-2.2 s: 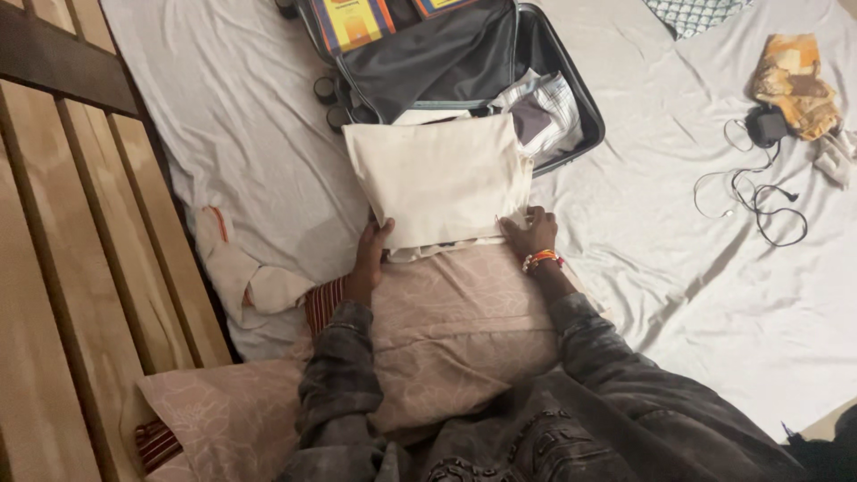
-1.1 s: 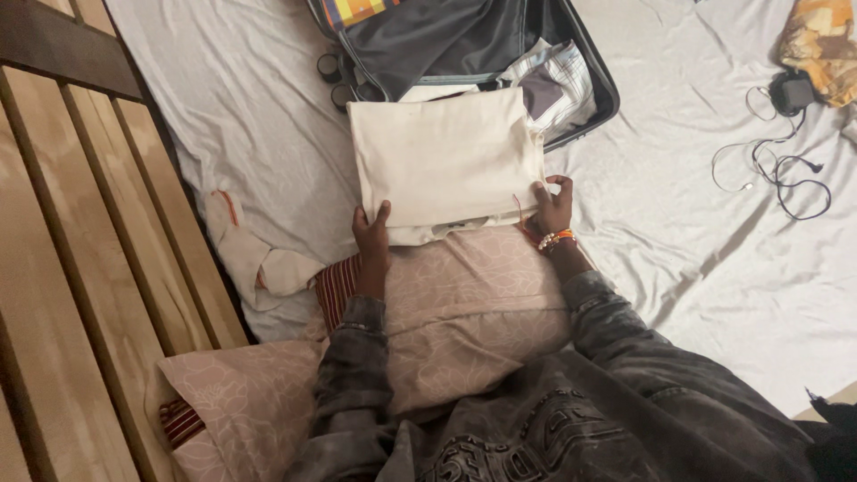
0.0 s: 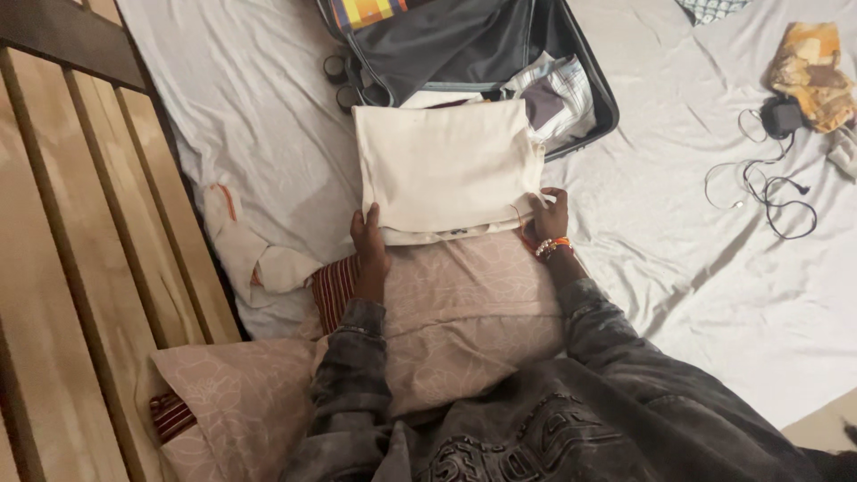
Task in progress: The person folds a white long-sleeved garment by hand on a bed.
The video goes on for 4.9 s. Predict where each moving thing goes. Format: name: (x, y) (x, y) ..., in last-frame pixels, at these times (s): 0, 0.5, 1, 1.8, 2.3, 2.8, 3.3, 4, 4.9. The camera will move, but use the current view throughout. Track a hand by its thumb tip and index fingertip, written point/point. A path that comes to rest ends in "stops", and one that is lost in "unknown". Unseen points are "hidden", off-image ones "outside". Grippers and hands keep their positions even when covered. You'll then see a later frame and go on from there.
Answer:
left hand: (374, 205)/(377, 207) (376, 202)/(376, 199) (377, 200)/(381, 201) (385, 202)/(362, 195) (396, 205)/(381, 190) (396, 206)/(383, 192) (389, 199)/(367, 190) (395, 203)/(371, 195) (387, 197)/(378, 197)
right hand: (533, 195)/(546, 190) (530, 192)/(544, 186) (527, 194)/(541, 187) (513, 190)/(537, 161) (475, 202)/(484, 163) (477, 201)/(484, 164) (508, 189)/(534, 165) (511, 189)/(535, 181) (521, 187)/(536, 185)

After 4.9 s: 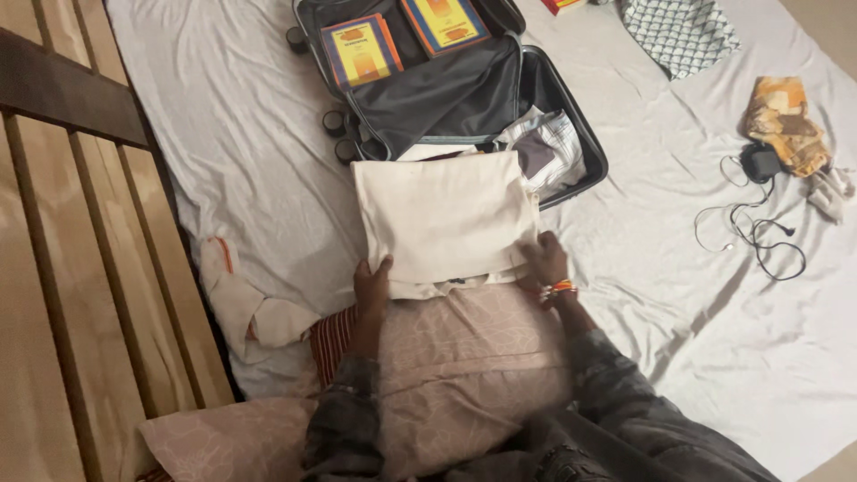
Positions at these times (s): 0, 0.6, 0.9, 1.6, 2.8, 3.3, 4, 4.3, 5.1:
white long-sleeved garment: (446, 224) (453, 228) (452, 233) (451, 237) (465, 218) (449, 209) (460, 223) (469, 224) (461, 229)
left hand: (389, 257)/(379, 255) (405, 273)/(363, 251) (447, 241)/(423, 212) (399, 212)/(359, 205) (475, 171)/(468, 166) (424, 158)/(436, 152) (458, 177)/(448, 165) (456, 179)/(468, 175) (442, 179)/(455, 173)
right hand: (522, 243)/(536, 240) (520, 254)/(542, 232) (467, 227)/(479, 195) (509, 201)/(536, 175) (479, 180)/(477, 155) (461, 222)/(458, 175) (453, 241)/(447, 216) (463, 205)/(484, 190) (457, 218)/(464, 200)

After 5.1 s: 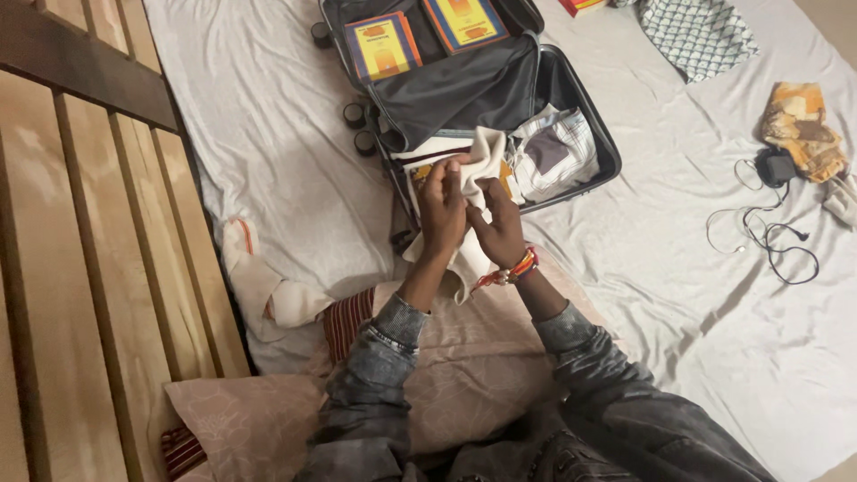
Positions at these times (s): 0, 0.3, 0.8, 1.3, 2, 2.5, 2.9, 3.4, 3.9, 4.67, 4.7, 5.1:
white long-sleeved garment: (471, 214) (473, 219) (486, 233) (509, 304) (517, 367) (480, 197) (461, 205) (450, 237) (449, 273) (473, 375) (473, 381) (477, 400)
left hand: (455, 165)/(468, 161) (488, 184)/(478, 159) (483, 189)/(489, 182) (463, 199)/(461, 184) (477, 231)/(467, 212) (449, 119)/(437, 100) (419, 211)/(438, 199) (412, 265)/(423, 255) (415, 292)/(427, 277) (440, 365)/(447, 351) (441, 369)/(448, 355) (471, 291)/(466, 270)
right hand: (468, 204)/(475, 187) (470, 219)/(473, 185) (507, 196)/(521, 152) (517, 225)/(526, 209) (538, 221)/(546, 212) (533, 129)/(540, 115) (509, 207)/(507, 200) (489, 265)/(489, 260) (491, 286)/(496, 279) (525, 355)/(527, 345) (527, 357)/(529, 348) (492, 298)/(486, 290)

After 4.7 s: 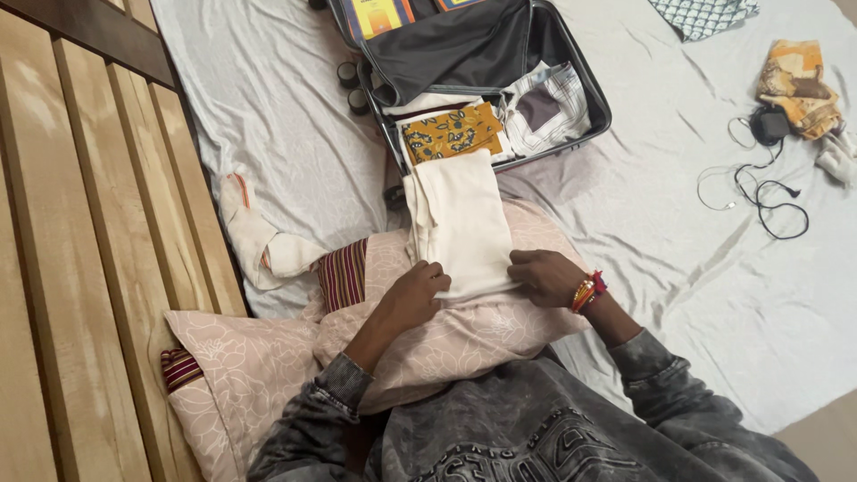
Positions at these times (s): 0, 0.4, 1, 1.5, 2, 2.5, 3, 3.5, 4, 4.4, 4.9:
white long-sleeved garment: (459, 226) (463, 240) (462, 228) (464, 228) (467, 227) (467, 227) (480, 251) (480, 251) (480, 264) (479, 260) (480, 255)
left hand: (439, 302)/(445, 289) (468, 228)/(464, 209) (457, 238)/(441, 208) (461, 233)/(442, 206) (459, 235)/(444, 208) (447, 236)/(424, 210) (370, 288)/(321, 289) (361, 270)/(325, 253) (473, 241)/(460, 223) (472, 245)/(458, 225) (463, 212)/(453, 210)
right hand: (521, 290)/(523, 280) (487, 228)/(482, 221) (456, 233)/(453, 216) (456, 228)/(458, 212) (457, 227)/(461, 209) (477, 225)/(484, 200) (540, 253)/(576, 242) (577, 254)/(591, 223) (466, 258)/(457, 235) (471, 227)/(478, 209) (477, 212)/(499, 195)

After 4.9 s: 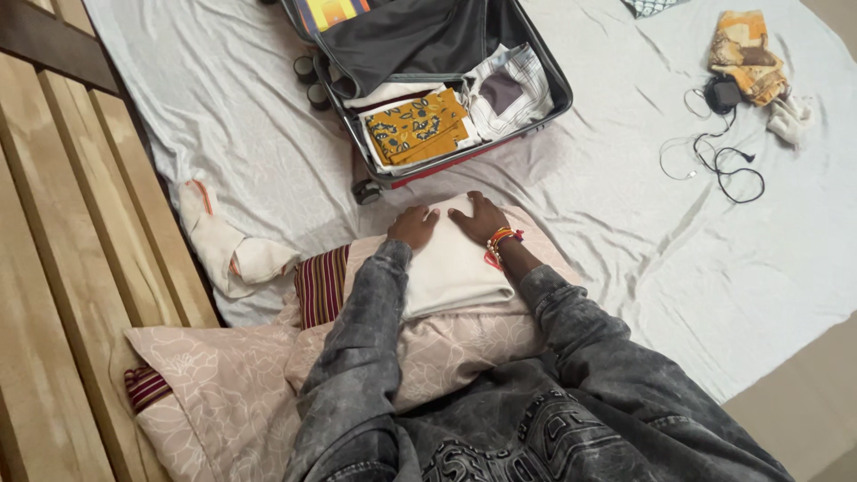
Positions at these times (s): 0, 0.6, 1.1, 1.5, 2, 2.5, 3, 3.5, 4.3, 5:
white long-sleeved garment: (453, 260) (455, 245) (454, 239) (453, 234) (460, 265) (468, 279) (477, 286) (476, 276) (468, 267) (464, 265)
left hand: (437, 214)/(426, 212) (427, 213)/(406, 202) (427, 201)/(411, 186) (428, 184)/(411, 167) (431, 248)/(421, 226) (444, 300)/(441, 284) (459, 275)/(445, 267) (455, 238)/(437, 215) (431, 230)/(428, 229) (433, 233)/(425, 230)
right hand: (451, 213)/(472, 194) (463, 211)/(480, 180) (464, 198)/(475, 173) (463, 181)/(470, 154) (486, 233)/(488, 211) (514, 280)/(511, 269) (521, 292)/(518, 277) (487, 229)/(498, 199) (675, 216)/(592, 180) (466, 237)/(467, 210)

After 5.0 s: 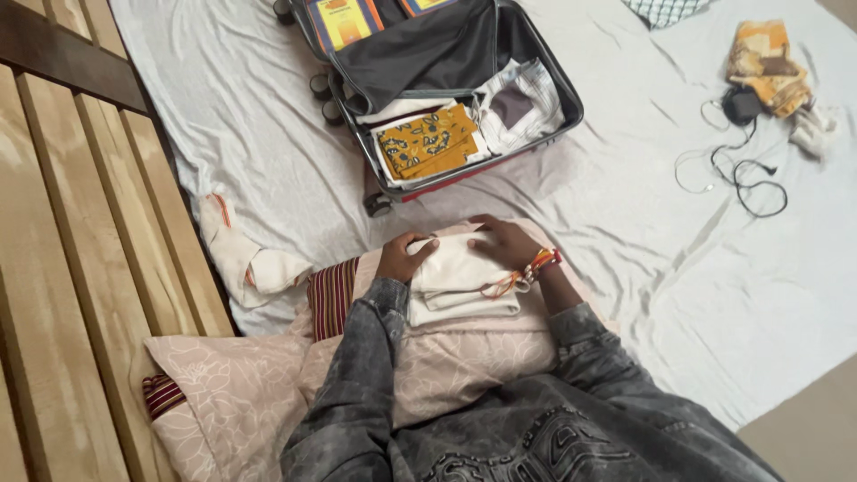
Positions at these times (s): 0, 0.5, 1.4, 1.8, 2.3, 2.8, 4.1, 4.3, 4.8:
white long-sleeved garment: (462, 278) (460, 280) (429, 211) (418, 213) (439, 221) (439, 215) (465, 206) (463, 202) (437, 205)
left hand: (437, 244)/(429, 241) (428, 260)/(423, 235) (394, 221)/(415, 211) (418, 238)/(413, 218) (421, 238)/(426, 225) (431, 244)/(419, 217) (451, 246)/(448, 212) (441, 234)/(408, 210) (388, 221)/(402, 206)
right hand: (470, 248)/(471, 221) (485, 254)/(480, 227) (432, 256)/(422, 227) (456, 223)/(468, 199) (465, 222)/(474, 196) (475, 215)/(474, 196) (493, 204)/(493, 196) (491, 205)/(496, 194) (471, 224)/(479, 196)

